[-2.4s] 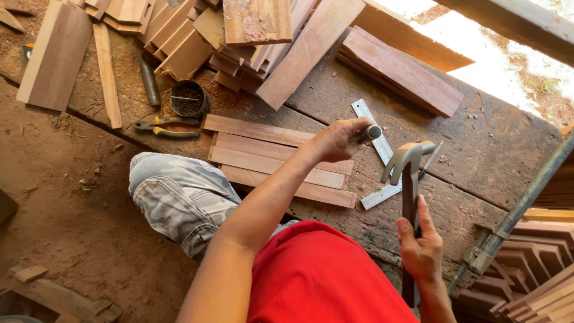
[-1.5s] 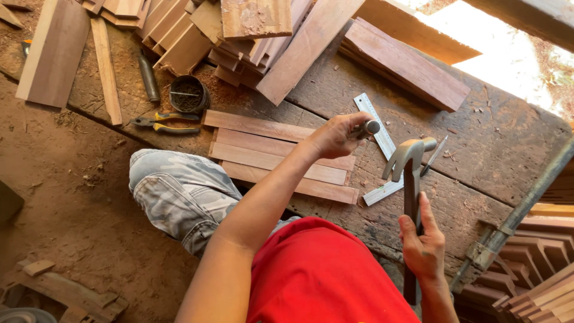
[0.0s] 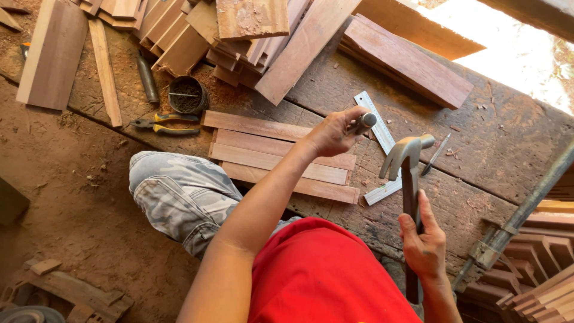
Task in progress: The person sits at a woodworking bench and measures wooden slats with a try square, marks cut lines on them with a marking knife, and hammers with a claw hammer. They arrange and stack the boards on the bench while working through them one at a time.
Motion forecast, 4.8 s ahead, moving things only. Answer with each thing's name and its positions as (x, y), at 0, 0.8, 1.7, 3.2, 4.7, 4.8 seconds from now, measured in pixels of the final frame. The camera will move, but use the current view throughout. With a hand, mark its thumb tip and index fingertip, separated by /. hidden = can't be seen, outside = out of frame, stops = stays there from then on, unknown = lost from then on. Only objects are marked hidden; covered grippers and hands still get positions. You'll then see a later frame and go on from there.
claw hammer: (410, 193) (414, 182) (402, 173) (381, 167) (419, 203) (418, 203)
left hand: (359, 135)/(372, 120) (361, 139)/(372, 125) (360, 145)/(373, 129) (352, 150)/(365, 133) (357, 133)/(368, 102) (356, 135)/(368, 106)
right hand: (403, 219)/(422, 192) (406, 207)/(426, 178) (396, 198)/(410, 165) (388, 193)/(394, 166) (409, 224)/(430, 197) (408, 223)/(429, 197)

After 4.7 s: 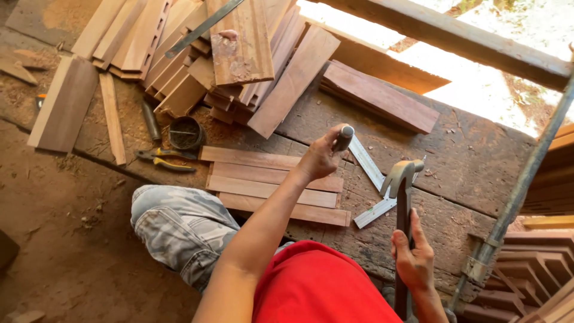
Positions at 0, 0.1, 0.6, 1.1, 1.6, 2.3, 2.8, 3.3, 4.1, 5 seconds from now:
claw hammer: (404, 215) (403, 215) (397, 212) (394, 209) (412, 195) (450, 174) (395, 213) (427, 243) stops
black-handled chisel: (343, 140) (343, 143) (339, 145) (337, 145) (337, 153) (333, 156) (335, 157) (337, 133) (343, 168) (347, 184)
left hand: (341, 154)/(347, 126) (340, 157)/(348, 130) (340, 157)/(347, 132) (340, 157)/(345, 132) (341, 162)/(347, 142) (337, 168)/(341, 149) (338, 170)/(340, 151) (353, 137)/(341, 128) (302, 189)/(288, 168) (300, 162)/(295, 150)
right hand: (396, 235)/(413, 209) (395, 235)/(412, 209) (392, 233)/(407, 206) (390, 231)/(405, 203) (407, 215)/(422, 185) (427, 215)/(424, 201) (388, 227)/(405, 206) (414, 239)/(427, 233) (343, 196)/(342, 180) (355, 210)/(360, 189)

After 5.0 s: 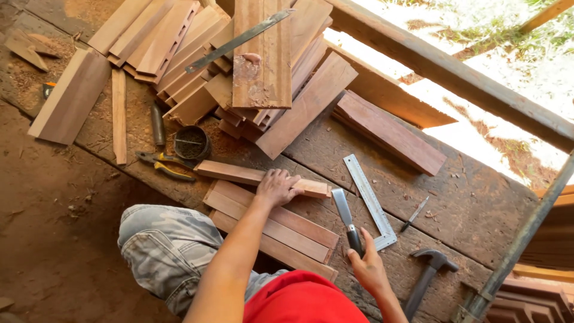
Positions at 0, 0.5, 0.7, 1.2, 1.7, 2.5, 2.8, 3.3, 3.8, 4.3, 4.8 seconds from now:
black-handled chisel: (348, 223) (346, 217) (345, 211) (344, 205) (346, 204) (348, 200) (424, 205) (457, 197) (455, 203) stops
metal try square: (372, 204) (372, 204) (372, 204) (372, 204) (372, 204) (372, 204) (372, 204) (372, 204) (372, 202) (379, 196) (382, 197)
pinkish wooden slat: (263, 179) (263, 178) (263, 177) (263, 178) (264, 177) (262, 177) (263, 177) (280, 184) stops
tan wooden slat: (274, 248) (274, 248) (274, 248) (274, 248) (274, 248) (274, 248) (274, 248) (274, 248) (273, 239) (267, 240) (255, 227)
left hand: (302, 188)/(298, 174) (304, 188)/(299, 174) (305, 188)/(300, 174) (306, 188)/(302, 172) (305, 188)/(301, 175) (302, 189)/(300, 175) (301, 190)/(297, 173) (310, 206)/(306, 187) (292, 269)/(309, 232) (283, 260)/(305, 224) (283, 251)/(286, 214)
right hand: (352, 248)/(360, 226) (350, 242)/(353, 227) (349, 240)/(351, 223) (337, 240)/(342, 222) (334, 233)/(339, 218) (335, 227)/(340, 210) (396, 231)/(413, 221) (429, 225)/(447, 212) (360, 256)/(358, 236) (393, 235)/(407, 216) (388, 234)/(392, 225)

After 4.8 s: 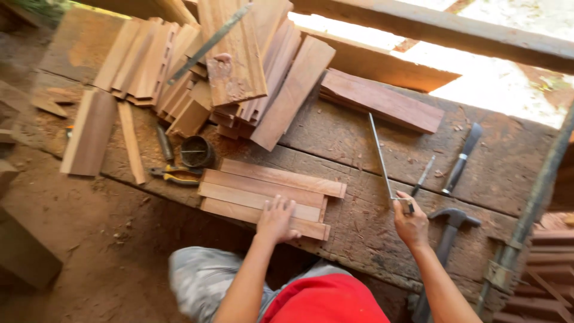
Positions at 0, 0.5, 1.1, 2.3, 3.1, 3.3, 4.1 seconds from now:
metal try square: (383, 166) (371, 170) (329, 183) (322, 203) (347, 215) (390, 216) (507, 165)
pinkish wooden slat: (283, 179) (283, 179) (270, 178) (262, 178) stops
left hand: (294, 236)/(292, 200) (280, 219)/(276, 196) (270, 204)/(268, 163) (263, 202)/(257, 167) (267, 201)/(253, 171) (267, 201)/(252, 171) (206, 264)/(187, 251)
right hand: (396, 202)/(398, 192) (385, 205)/(388, 197) (330, 230)/(337, 218) (349, 255)/(353, 248) (374, 262)/(378, 255) (400, 262)/(406, 254) (479, 202)/(486, 189)

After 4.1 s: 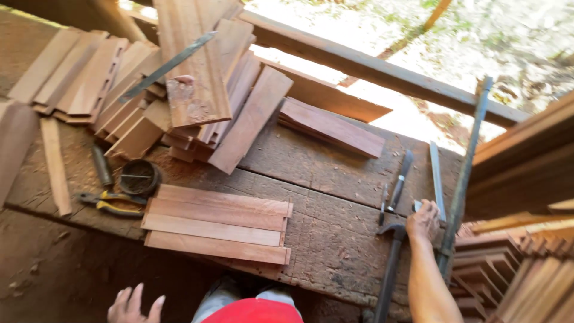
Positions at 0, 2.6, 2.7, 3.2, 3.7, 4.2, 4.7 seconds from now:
tan wooden slat: (217, 248) (217, 248) (217, 248) (217, 248) (217, 248) (236, 246) (232, 253)
wide mortised wooden board: (13, 148) outside (22, 217) (287, 213) (346, 258) (345, 254) (340, 249)
left hand: (162, 300)/(139, 287) (10, 240)/(19, 231) (31, 265)/(37, 247) (252, 272)/(263, 246) (276, 279)/(284, 260) (224, 250)/(225, 239) (230, 251)/(232, 240)
right hand: (418, 214)/(423, 203) (235, 223)/(238, 210) (239, 231)/(244, 218) (260, 257)/(295, 233) (339, 284)/(358, 268) (326, 264)/(363, 249) (352, 276)/(346, 266)

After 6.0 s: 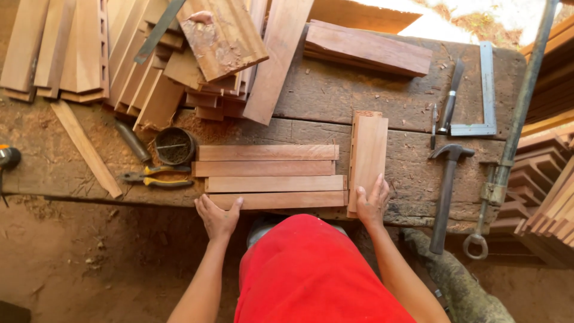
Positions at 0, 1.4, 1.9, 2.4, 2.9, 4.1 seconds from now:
black-handled chisel: (451, 95) (451, 95) (451, 95) (451, 95) (454, 100) (352, 256)
wide mortised wooden board: (368, 164) (360, 161) (359, 161) (374, 151) (380, 163) (380, 163)
left hand: (244, 204)/(205, 196) (281, 212)/(280, 193) (282, 211)/(282, 191) (281, 211)/(279, 190) (281, 205)/(279, 189) (294, 215)/(296, 199)
right hand: (359, 188)/(382, 173) (347, 202)/(375, 172) (349, 193)/(374, 175) (373, 172)/(390, 161) (438, 126)/(454, 119) (363, 246)/(349, 245)

